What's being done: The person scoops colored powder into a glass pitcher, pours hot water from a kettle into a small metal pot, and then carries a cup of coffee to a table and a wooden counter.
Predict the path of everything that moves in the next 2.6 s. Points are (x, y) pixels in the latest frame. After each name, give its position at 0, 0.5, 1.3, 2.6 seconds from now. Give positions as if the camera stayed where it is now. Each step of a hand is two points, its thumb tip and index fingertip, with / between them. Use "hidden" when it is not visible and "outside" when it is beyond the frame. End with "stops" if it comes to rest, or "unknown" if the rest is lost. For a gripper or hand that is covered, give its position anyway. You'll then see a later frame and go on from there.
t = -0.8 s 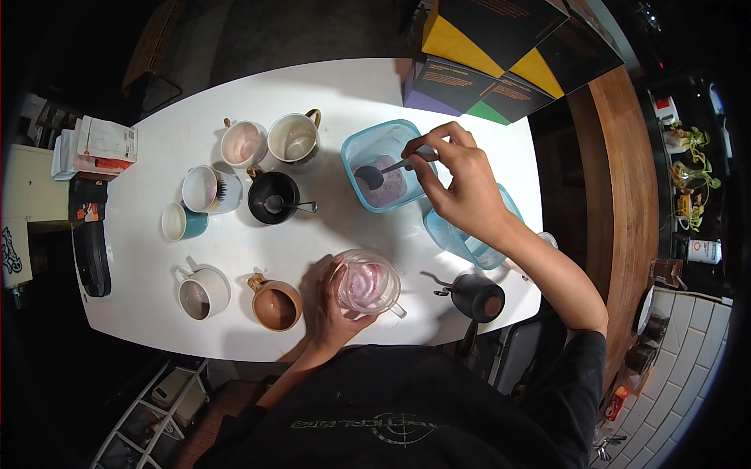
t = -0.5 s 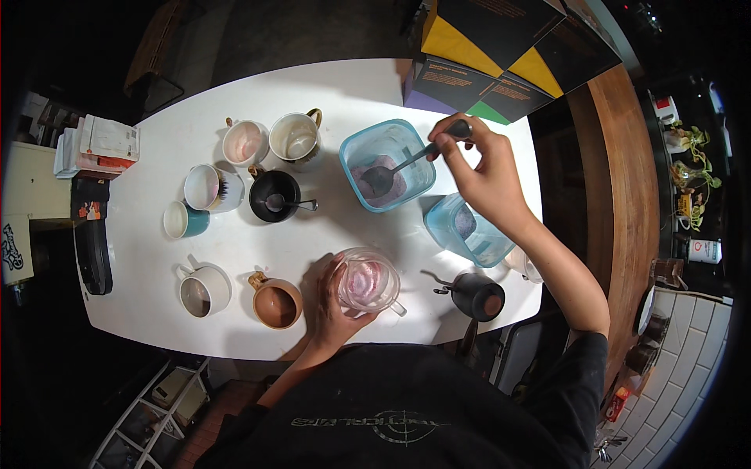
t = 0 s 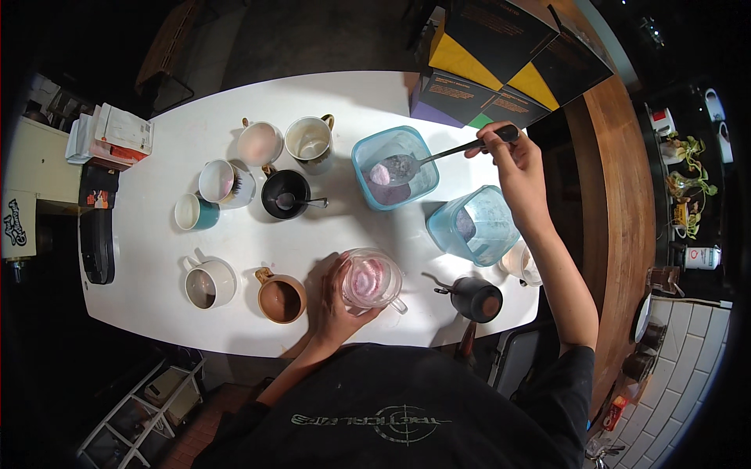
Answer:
long metal spoon: (446, 154) (489, 196) (418, 293) (397, 161)
right hand: (487, 135)/(480, 139) (560, 180)/(544, 181) (456, 307)/(452, 299) (412, 156)/(409, 143)

